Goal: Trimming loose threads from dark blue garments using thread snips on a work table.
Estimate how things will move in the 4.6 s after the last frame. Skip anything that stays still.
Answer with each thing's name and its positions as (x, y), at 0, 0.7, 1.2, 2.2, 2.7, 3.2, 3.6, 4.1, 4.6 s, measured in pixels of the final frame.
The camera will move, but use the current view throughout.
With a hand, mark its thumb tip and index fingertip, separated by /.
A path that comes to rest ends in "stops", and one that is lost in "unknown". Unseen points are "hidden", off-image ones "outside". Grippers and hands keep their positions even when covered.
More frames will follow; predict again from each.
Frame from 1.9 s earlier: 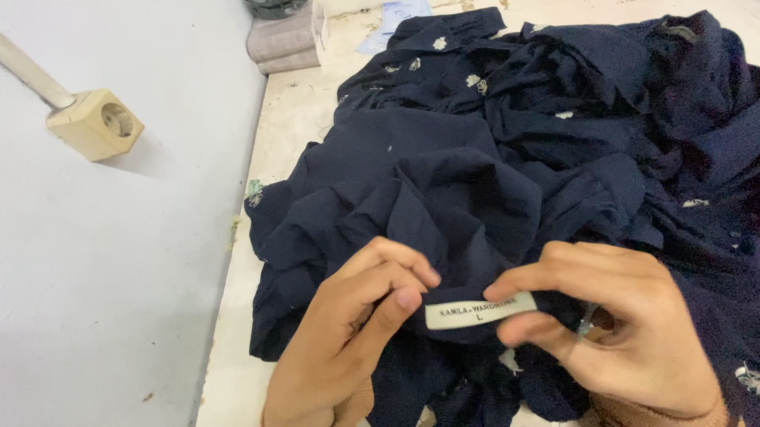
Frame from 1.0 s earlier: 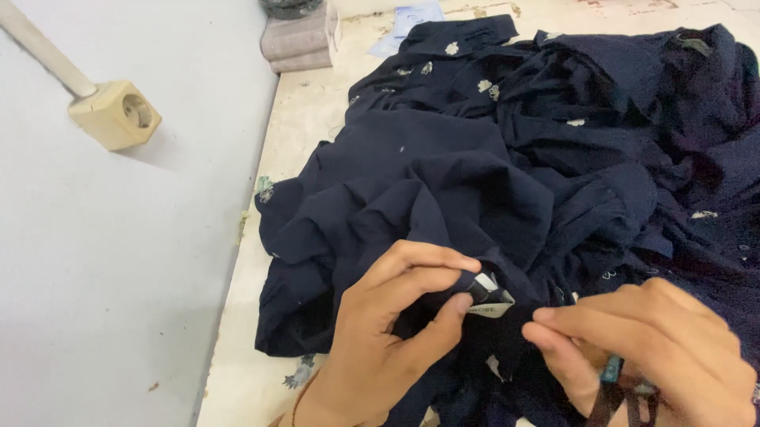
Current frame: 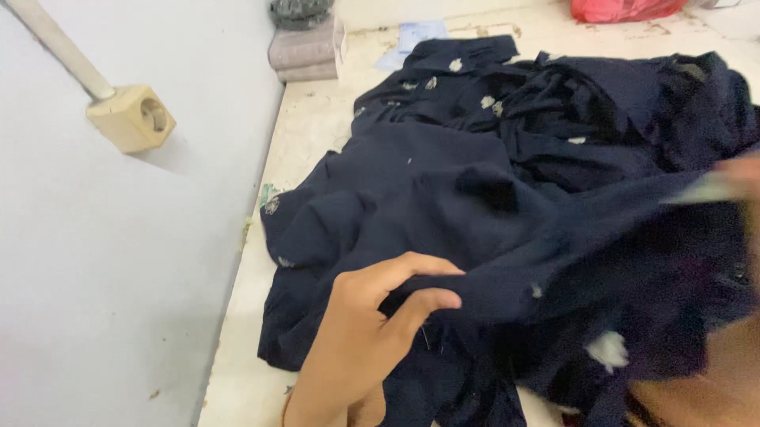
navy shirt with white flowers: (457, 267) (463, 248) (444, 240) (435, 267) (444, 260) (424, 263) (420, 271) (403, 251) (448, 256)
teal-handled thread snips: hidden (582, 307) (616, 333) (565, 292) (547, 342) (530, 271) (514, 318) (589, 288) (685, 248)
left hand: (455, 289)/(460, 280) (470, 273)/(475, 271) (453, 259)/(472, 268) (317, 224)/(349, 238) (454, 303)/(392, 286) (233, 238)/(194, 229) (337, 226)/(348, 199) (429, 325)/(438, 264) (436, 266)/(418, 251)
right hand: (656, 174)/(664, 176) (499, 273)/(501, 253) (544, 298)/(538, 290) (494, 289)/(504, 288) (493, 309)/(498, 301) (499, 277)/(513, 257) (458, 329)/(469, 313) (519, 307)/(483, 312) (622, 233)/(628, 238)

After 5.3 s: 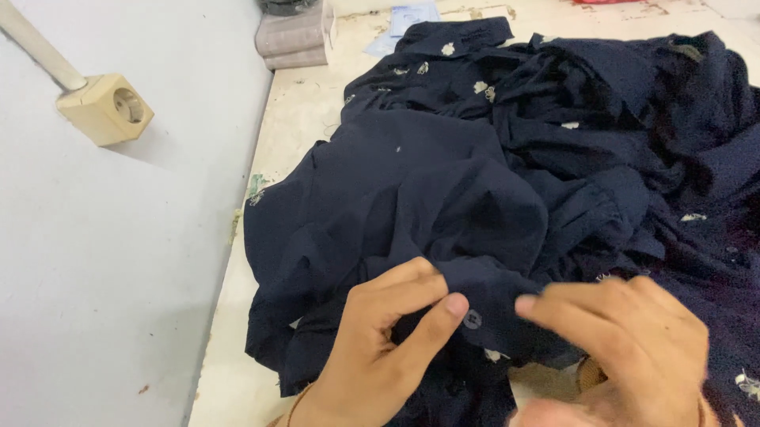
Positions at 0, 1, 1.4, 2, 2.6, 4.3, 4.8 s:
navy shirt with white flowers: (416, 249) (409, 249) (410, 250) (406, 255) (407, 258) hidden (458, 257)
teal-handled thread snips: hidden (564, 346) (534, 341) (574, 384) (617, 319) hidden hidden
left hand: (462, 296)/(431, 334) (461, 299)/(427, 341) (460, 299)/(466, 331) (472, 303)/(492, 315) (482, 354)/(490, 356) (513, 366)/(501, 298) (363, 218)/(379, 222)
right hand: (518, 397)/(528, 311) (543, 327)/(551, 322) (535, 334)/(532, 327) (533, 382)/(540, 323) (623, 338)/(591, 292) unknown

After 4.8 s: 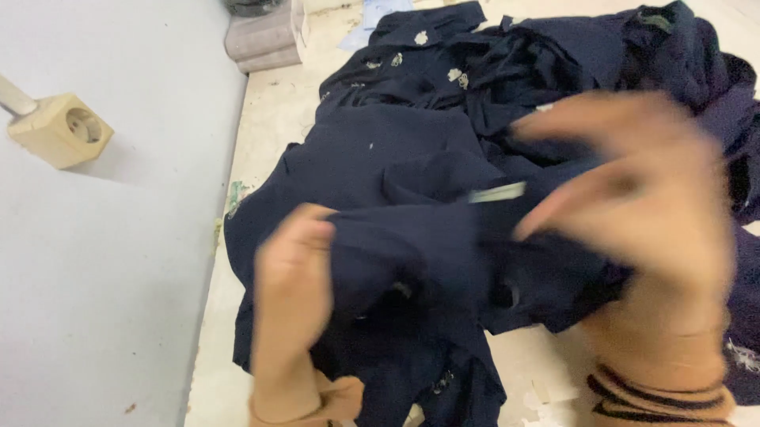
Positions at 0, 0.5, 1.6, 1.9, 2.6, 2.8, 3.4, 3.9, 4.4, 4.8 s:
navy shirt with white flowers: (416, 255) (411, 252) (425, 244) (423, 253) (419, 271) (404, 263) (402, 264) (428, 251) (411, 258) (405, 262)
teal-handled thread snips: hidden (561, 266) hidden hidden (434, 258) (488, 212) (607, 283) (573, 337) (510, 303) (510, 294)
left hand: (318, 223)/(337, 225) (401, 282)/(409, 252) (199, 366)/(230, 297) (272, 237)/(261, 210) (378, 322)/(387, 300) (338, 322)/(356, 300) (397, 323)/(355, 332) (428, 330)/(387, 339) (424, 337)/(379, 342) (424, 340)/(377, 345)
right hand: (583, 190)/(549, 132) (482, 278)/(504, 277) (692, 247)/(667, 237) unknown

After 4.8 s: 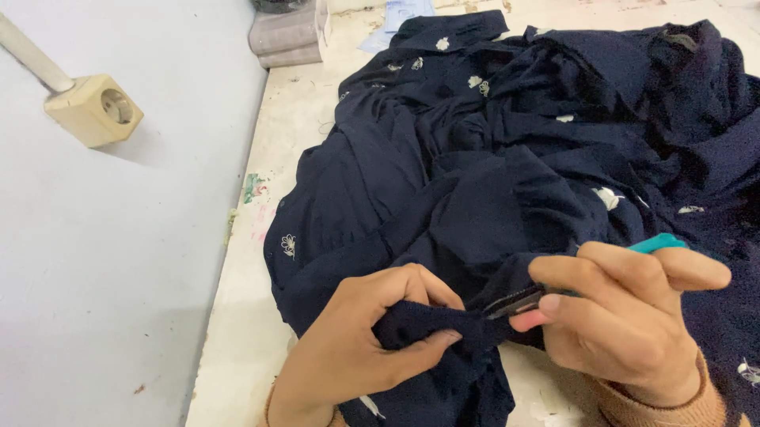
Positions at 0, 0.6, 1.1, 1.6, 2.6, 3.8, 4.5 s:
navy shirt with white flowers: (439, 255) (458, 249) (456, 250) (439, 249) stops
teal-handled thread snips: (540, 294) (559, 301) (624, 277) (607, 372) hidden (558, 301) (543, 284)
left hand: (454, 333)/(409, 333) (458, 332)/(418, 337) (464, 333)/(413, 338) (449, 319)/(401, 325) (460, 331)/(440, 322) (453, 327)/(437, 310) (454, 330)/(443, 308)
right hand: (550, 292)/(568, 329) (566, 305)/(581, 338) (651, 299)/(646, 292) (511, 324)/(520, 322) (629, 292)/(617, 300) (537, 317)/(574, 294) (506, 299)/(588, 298)

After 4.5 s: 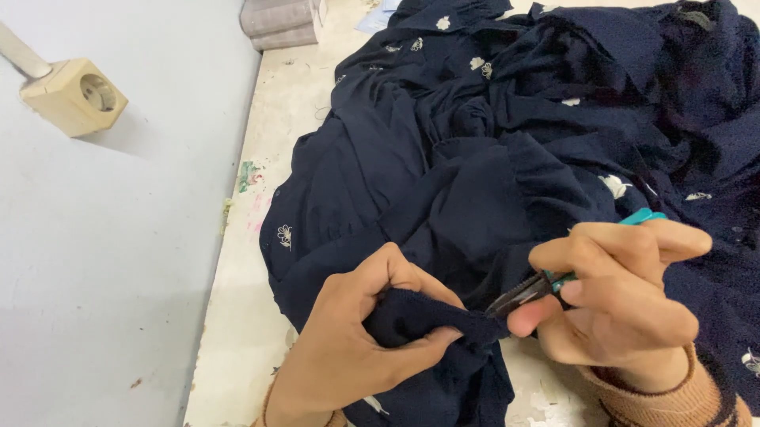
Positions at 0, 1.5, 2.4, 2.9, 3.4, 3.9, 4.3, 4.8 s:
navy shirt with white flowers: (439, 247) (443, 243) (443, 245) (441, 248) (440, 263) (444, 260) (450, 272) (449, 258)
teal-handled thread snips: (549, 282) (592, 410) (578, 299) (603, 350) (475, 253) (532, 295) (565, 297) (656, 243)
left hand: (454, 331)/(443, 308) (473, 336)/(450, 309) (468, 327)/(424, 309) (463, 365)/(416, 348) (412, 335)/(396, 293) (381, 252)/(391, 250) (406, 272)/(387, 228) (341, 214)/(340, 202)
right hand: (509, 297)/(598, 298) (512, 346)/(495, 326) (612, 295)/(547, 299) (542, 358)/(523, 301) (481, 270)/(459, 230) (466, 294)/(486, 260) (491, 281)/(489, 274) (563, 218)/(572, 194)

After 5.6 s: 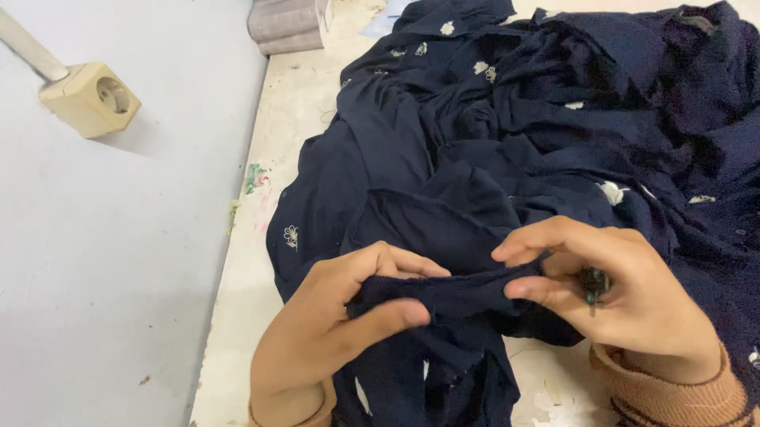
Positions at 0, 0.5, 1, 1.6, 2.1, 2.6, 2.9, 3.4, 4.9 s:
navy shirt with white flowers: (445, 255) (441, 250) (424, 256) (428, 251) (439, 285) (446, 231) (442, 239) (468, 243) (456, 247)
teal-handled thread snips: (593, 287) (572, 212) (542, 220) (499, 213) (560, 203) (652, 188) (469, 222) (596, 325) (607, 295)
left hand: (417, 291)/(423, 294) (183, 209)/(158, 212) (404, 206)/(417, 187) (133, 228)/(161, 222) (236, 248)/(246, 259) (340, 193)/(352, 194) (430, 206)/(433, 214) (492, 324)/(442, 322) (467, 300)/(460, 295)
right hand: (511, 291)/(498, 258) (539, 221)/(552, 188) (532, 222)/(514, 213) (481, 241)/(466, 181) (714, 163)/(709, 143) (573, 168)/(566, 160) (456, 229)/(452, 214) (495, 330)/(495, 301) (620, 278)/(602, 269)

